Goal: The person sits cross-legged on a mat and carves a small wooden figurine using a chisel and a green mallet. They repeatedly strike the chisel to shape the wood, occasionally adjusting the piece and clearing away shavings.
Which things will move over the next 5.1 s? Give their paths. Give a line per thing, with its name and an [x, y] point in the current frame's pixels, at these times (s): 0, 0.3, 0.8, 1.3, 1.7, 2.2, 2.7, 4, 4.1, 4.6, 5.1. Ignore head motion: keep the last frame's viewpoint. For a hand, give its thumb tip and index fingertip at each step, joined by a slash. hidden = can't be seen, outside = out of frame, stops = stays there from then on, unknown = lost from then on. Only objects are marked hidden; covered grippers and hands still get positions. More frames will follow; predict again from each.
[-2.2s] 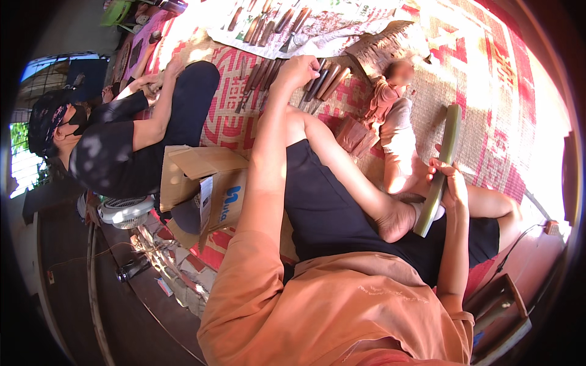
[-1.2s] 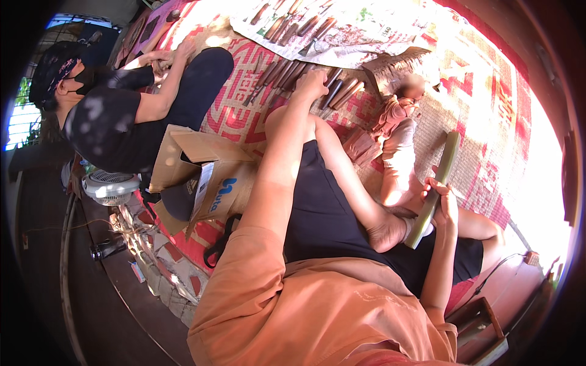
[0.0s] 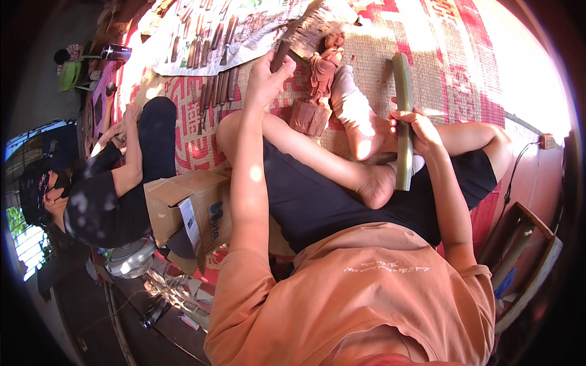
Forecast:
green stick mallet: [405, 121] [403, 121] [408, 121] [440, 124] [436, 131] [434, 106] hidden [430, 139] [430, 136] [450, 130] [438, 133]
wooden-handled chisel: [274, 68] [296, 122] [307, 118] [364, 92] [367, 123] [378, 132] [376, 146] [372, 136] [372, 136] [432, 95] [414, 75]
carved wooden figurine: [320, 84] [320, 84] [327, 78] [368, 84] [368, 87] [365, 87] [360, 84] [357, 83] [356, 82] [356, 78] [356, 78]
flat wooden support block: [319, 24] [319, 24] [319, 24] [319, 24] [319, 24] [319, 24] [310, 38] [335, 58] stops
left hand: [293, 68]/[288, 63] [306, 126]/[311, 98] [313, 128]/[328, 101] [385, 114]/[381, 80] [378, 137]/[378, 110] [385, 140]/[382, 110] [389, 149]/[380, 122] [385, 139]/[373, 111] [381, 139]/[373, 113] [449, 107]/[444, 96] [442, 78]/[430, 67]
right hand: [396, 112]/[394, 100] [393, 114]/[393, 104] [396, 113]/[402, 107] [434, 115]/[437, 100] [423, 125]/[430, 111] [423, 103]/[423, 71] [312, 22]/[307, 14] [415, 136]/[428, 126] [417, 134]/[426, 124] [445, 128]/[441, 123] [426, 123]/[426, 121]

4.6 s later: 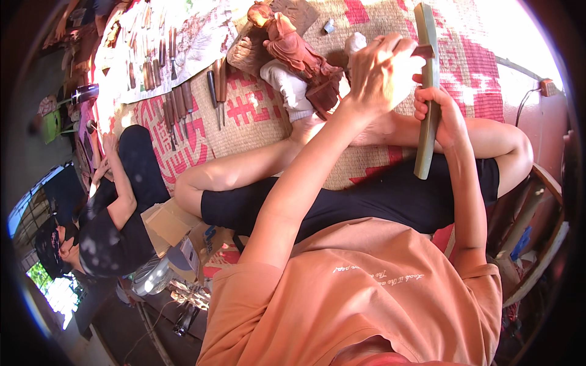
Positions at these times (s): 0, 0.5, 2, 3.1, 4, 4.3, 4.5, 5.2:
green stick mallet: [429, 90] [416, 95] [431, 98] [441, 98] [437, 96] stops
wooden-handled chisel: [394, 54] [366, 34] [361, 33] hidden [360, 35] hidden hidden hidden
left hand: [419, 64]/[411, 52] [404, 29]/[386, 19] [397, 13]/[384, 6] [390, 10]/[378, 4] [402, 20]/[391, 14] [399, 15]/[388, 9] [396, 12]/[383, 6] [392, 11]/[385, 7]
right hand: [422, 89]/[418, 83] [399, 86]/[399, 84] [413, 75]/[410, 73] [418, 83]/[422, 61] [418, 75]/[420, 74] [417, 73]/[419, 64] [415, 75]/[419, 57] [414, 78]/[426, 66]

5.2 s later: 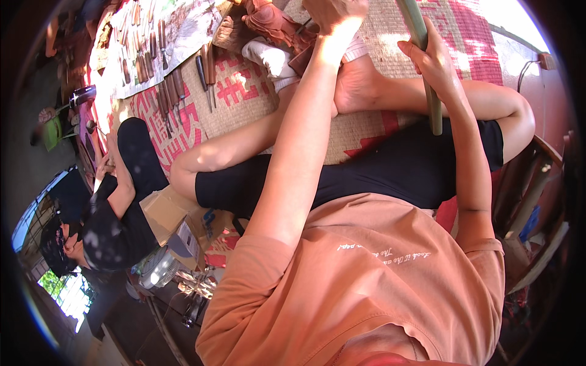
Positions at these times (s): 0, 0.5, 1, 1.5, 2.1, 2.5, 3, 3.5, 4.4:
green stick mallet: [427, 55] [424, 52] [426, 51] [426, 52] [424, 53] [422, 54] [416, 54] [408, 56] [393, 63]
wooden-handled chisel: hidden hidden [343, 1] [337, 4] [344, 6] [347, 10] [355, 30] [288, 25] [275, 18]
left hand: outside outside outside outside outside outside [384, 24]/[377, 18] [304, 31]/[295, 22] [294, 23]/[273, 13]
right hand: [400, 41]/[412, 29] [400, 39]/[406, 32] [400, 39]/[406, 27] [402, 41]/[414, 29] [399, 45]/[411, 36] [398, 46]/[410, 36] [392, 49]/[404, 35] [384, 48]/[396, 45] [370, 56]/[380, 53]

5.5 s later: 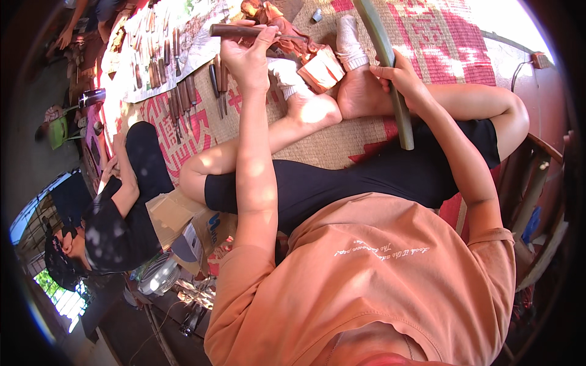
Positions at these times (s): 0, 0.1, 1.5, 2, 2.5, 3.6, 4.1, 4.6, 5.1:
wooden-handled chisel: [256, 33] [267, 31] [261, 45] [285, 26] [297, 20] [265, 33] [261, 38] [273, 35] [263, 33]
left hand: [272, 26]/[259, 25] [283, 27]/[268, 23] [259, 39]/[249, 37] [301, 31]/[290, 22] [313, 30]/[301, 21] [277, 31]/[262, 25] [276, 33]/[258, 27] [290, 37]/[277, 26] [276, 31]/[262, 23]

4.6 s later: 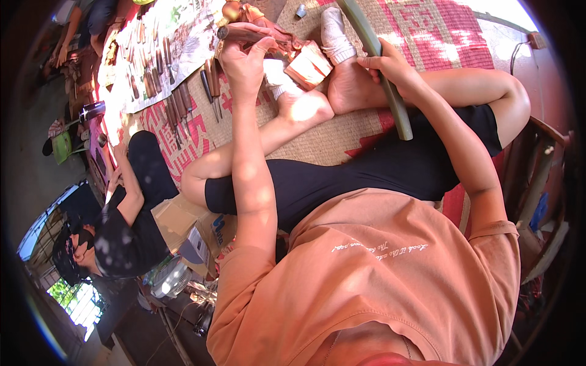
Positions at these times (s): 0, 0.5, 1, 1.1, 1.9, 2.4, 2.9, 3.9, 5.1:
wooden-handled chisel: [255, 38] [245, 36] [246, 42] [246, 48] [264, 37] [249, 36] [246, 45] [285, 20] [249, 41]
left hand: [272, 37]/[258, 28] [258, 33]/[244, 26] [252, 37]/[240, 33] [251, 42]/[239, 41] [280, 35]/[267, 29] [265, 31]/[250, 27] [251, 38]/[239, 37] [294, 27]/[286, 17] [263, 34]/[247, 32]

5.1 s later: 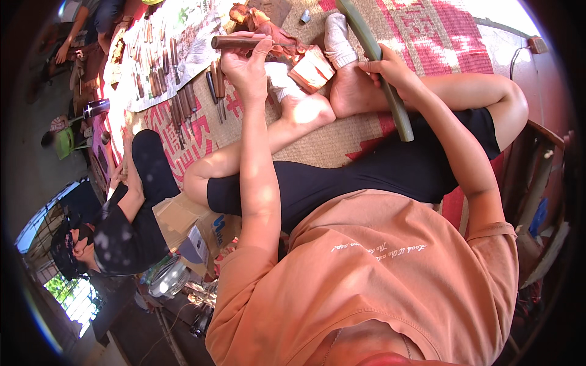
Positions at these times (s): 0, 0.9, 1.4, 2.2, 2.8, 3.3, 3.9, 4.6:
wooden-handled chisel: [255, 44] [253, 32] [231, 67] [233, 71] [252, 46] [255, 48] [265, 44] [254, 41]
left hand: [268, 38]/[253, 36] [265, 29]/[251, 23] [232, 62]/[224, 60] [246, 64]/[239, 61] [276, 38]/[262, 36] [271, 43]/[267, 40] [280, 46]/[281, 39] [279, 41]/[266, 35]

